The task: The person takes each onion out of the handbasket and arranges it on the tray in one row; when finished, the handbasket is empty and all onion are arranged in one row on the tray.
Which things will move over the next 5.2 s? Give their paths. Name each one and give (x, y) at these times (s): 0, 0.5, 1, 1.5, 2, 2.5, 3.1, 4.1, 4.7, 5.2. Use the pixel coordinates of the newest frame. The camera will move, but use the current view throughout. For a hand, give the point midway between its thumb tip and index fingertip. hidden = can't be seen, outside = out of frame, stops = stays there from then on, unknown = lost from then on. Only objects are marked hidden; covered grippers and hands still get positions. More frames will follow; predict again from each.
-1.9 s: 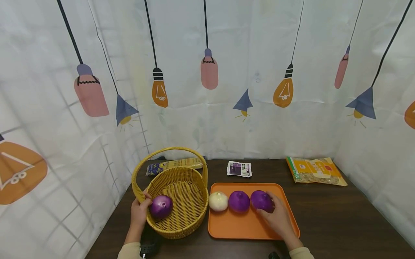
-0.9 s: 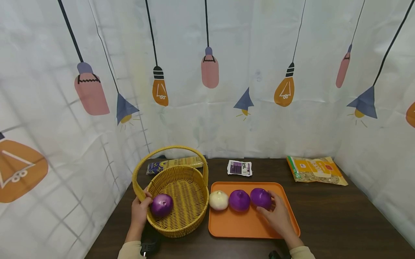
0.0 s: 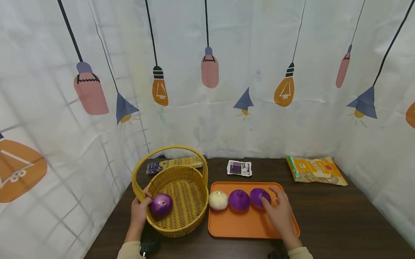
purple and white onion: (161, 205) (161, 205) (161, 205) (161, 205) (161, 205) (161, 205) (161, 205) (159, 211) (162, 208) (173, 203)
right hand: (261, 195) (244, 194) (206, 202) (184, 207) (169, 204) (162, 202) (155, 202) (149, 213) (150, 212) (160, 208)

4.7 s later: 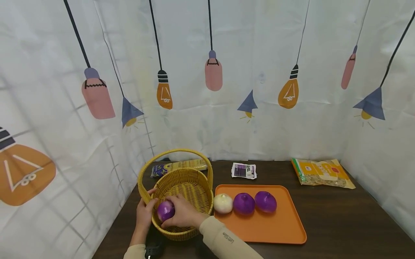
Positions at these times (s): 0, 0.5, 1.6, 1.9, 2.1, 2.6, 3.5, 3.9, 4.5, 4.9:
purple and white onion: (167, 211) (178, 206) (192, 204) (196, 204) (200, 203) (214, 201) (243, 199) (258, 197) (279, 196) (291, 196)
right hand: (155, 214) (165, 210) (182, 205) (187, 205) (192, 204) (206, 202) (237, 201) (252, 199) (275, 197) (287, 195)

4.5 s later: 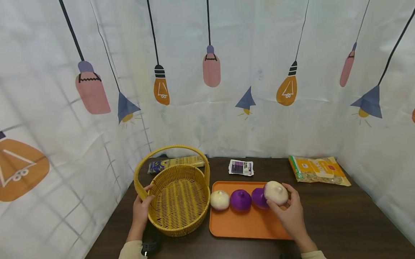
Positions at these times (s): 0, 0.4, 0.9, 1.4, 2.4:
purple and white onion: (276, 194) (287, 193) (291, 195) (288, 197) (283, 197)
right hand: (271, 194) (284, 193) (288, 194) (286, 197) (284, 199)

